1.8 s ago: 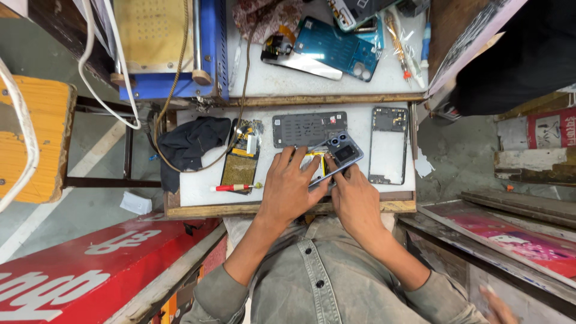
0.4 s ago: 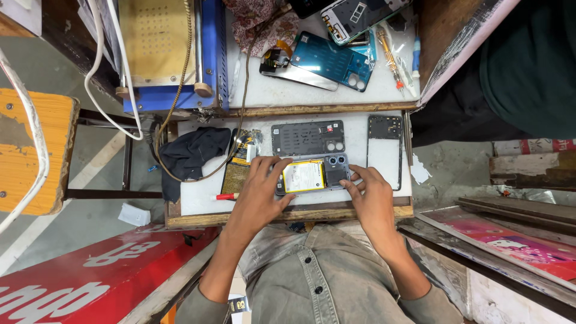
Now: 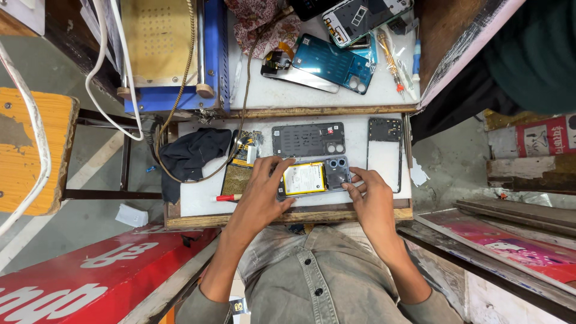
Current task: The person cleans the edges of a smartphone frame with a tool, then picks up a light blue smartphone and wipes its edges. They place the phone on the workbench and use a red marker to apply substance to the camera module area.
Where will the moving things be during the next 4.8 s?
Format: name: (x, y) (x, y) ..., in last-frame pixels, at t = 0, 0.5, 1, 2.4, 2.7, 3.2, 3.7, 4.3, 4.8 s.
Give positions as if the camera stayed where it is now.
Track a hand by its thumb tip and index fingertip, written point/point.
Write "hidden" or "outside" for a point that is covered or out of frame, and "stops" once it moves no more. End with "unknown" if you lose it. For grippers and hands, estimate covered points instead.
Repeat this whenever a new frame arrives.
light blue smartphone with exposed battery: (311, 177) (311, 177) (310, 178) (317, 190) (319, 195) (312, 196) (302, 198) (303, 200) (292, 204)
left hand: (293, 203)/(291, 159) (292, 202)/(288, 158) (291, 200)/(285, 163) (287, 198)/(290, 190) (318, 203)/(313, 196) (293, 206)/(290, 197) (276, 212)/(274, 204) stops
right hand: (345, 185)/(351, 168) (348, 188)/(346, 162) (341, 193)/(348, 162) (349, 185)/(345, 179) (331, 196)/(332, 190) (315, 203)/(312, 190) (300, 204)/(296, 198) (289, 209)/(287, 205) (305, 197)/(303, 189)

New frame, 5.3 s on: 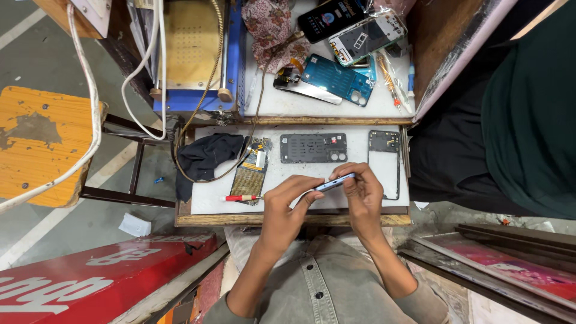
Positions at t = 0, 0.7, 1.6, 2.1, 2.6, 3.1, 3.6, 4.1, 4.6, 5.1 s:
light blue smartphone with exposed battery: (322, 188) (321, 189) (318, 194) (316, 192) (305, 196) (318, 196) (352, 169) (344, 165) (344, 165) (322, 193)
left hand: (319, 195)/(319, 182) (329, 187)/(324, 181) (305, 200)/(303, 191) (283, 205)/(286, 195) (296, 207)/(294, 195) (312, 204)/(310, 194) (342, 180)/(341, 168) (336, 177)/(332, 170) (316, 190)/(316, 177) (291, 208)/(292, 195)
right hand: (344, 179)/(341, 176) (340, 179)/(338, 176) (324, 197)/(323, 186) (315, 195)/(306, 188) (325, 186)/(323, 182) (325, 197)/(329, 188) (392, 153)/(376, 154) (357, 151)/(365, 139) (378, 142)/(372, 140) (353, 195)/(343, 186)

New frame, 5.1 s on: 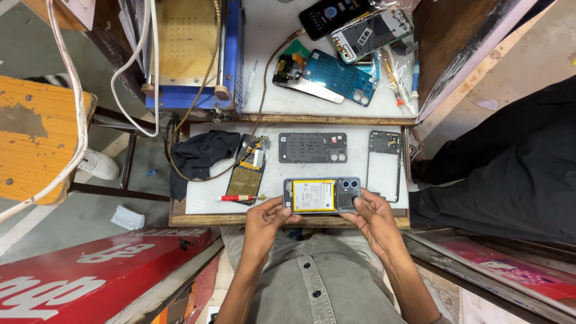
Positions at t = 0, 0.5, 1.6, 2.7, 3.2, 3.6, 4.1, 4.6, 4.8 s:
light blue smartphone with exposed battery: (321, 195) (311, 184) stops
red-handled precision screwdriver: (242, 198) (242, 198) (266, 159) (277, 153) (279, 153) (279, 153) (299, 161) stops
left hand: (289, 210)/(291, 196) (280, 197)/(278, 194) (281, 165)/(239, 134) (284, 151)/(267, 141) (286, 150)/(272, 139) (288, 150)/(273, 141) (308, 158)/(286, 137) (311, 158)/(293, 138) (312, 159)/(294, 139)
right hand: (353, 197)/(343, 187) (345, 196)/(343, 187) (345, 184)/(344, 181) (344, 181)/(344, 175) (343, 180)/(342, 174) (344, 179)/(343, 174) (341, 186)/(341, 176) stops

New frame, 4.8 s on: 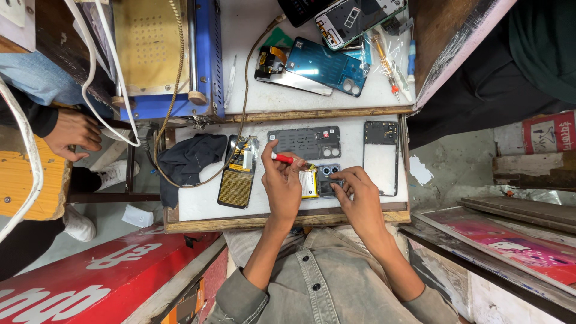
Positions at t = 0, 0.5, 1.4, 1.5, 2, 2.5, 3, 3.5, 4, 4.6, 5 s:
red-handled precision screwdriver: (292, 162) (295, 165) hidden hidden hidden hidden hidden (309, 165) (272, 149) (286, 165) (294, 174)
left hand: (300, 160)/(280, 140) (302, 164)/(285, 143) (315, 176)/(329, 147) (317, 178)/(329, 144) (319, 172)/(327, 143) (316, 174)/(326, 147) (320, 178)/(328, 148) (307, 170)/(304, 142) (279, 151)/(261, 135) (295, 168)/(268, 147) (304, 175)/(280, 153)
right hand: (333, 188)/(333, 177) (333, 188)/(333, 177) (334, 188)/(333, 177) (335, 189)/(334, 178) (334, 189)/(333, 177) (335, 189)/(330, 176) (334, 196)/(329, 183) (328, 195)/(322, 172) (329, 198)/(319, 168) (333, 196)/(328, 181) (336, 197)/(331, 187)

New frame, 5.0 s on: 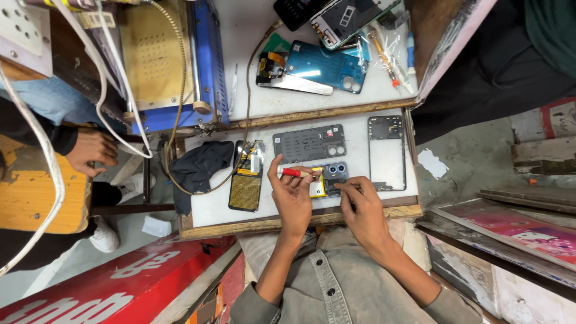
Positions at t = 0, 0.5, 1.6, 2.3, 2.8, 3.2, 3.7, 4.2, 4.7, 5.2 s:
red-handled precision screwdriver: (300, 174) (302, 174) (302, 177) (303, 198) (303, 198) (304, 198) (295, 191) (311, 184) stops
left hand: (310, 175)/(284, 154) (312, 177)/(289, 156) (311, 178)/(286, 156) (314, 201)/(280, 179) (313, 201)/(282, 179) (313, 199)/(283, 179) (305, 194)/(272, 175) (316, 186)/(302, 170) (319, 186)/(307, 171) (316, 184)/(302, 168)
right hand: (343, 195)/(337, 185) (344, 195)/(338, 186) (327, 189)/(330, 179) (334, 198)/(335, 193) (336, 198)/(336, 194) (336, 194)/(335, 190) (328, 198)/(328, 179) (353, 195)/(349, 183) stops

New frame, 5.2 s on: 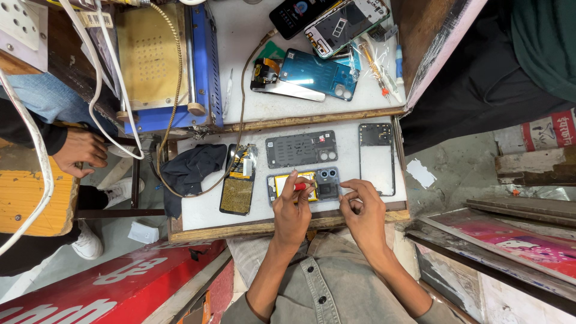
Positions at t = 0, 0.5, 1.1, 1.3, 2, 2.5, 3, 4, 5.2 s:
red-handled precision screwdriver: (303, 186) (314, 187) (305, 184) (305, 185) (318, 187) (302, 184) (323, 187) hidden (269, 152)
left hand: (308, 188)/(294, 171) (310, 190)/(309, 173) (308, 189)/(301, 169) (308, 188)/(301, 169) (310, 192)/(313, 173) (307, 187)/(292, 169) (325, 195)/(338, 175) (325, 189)/(325, 168) (275, 156)/(257, 141)

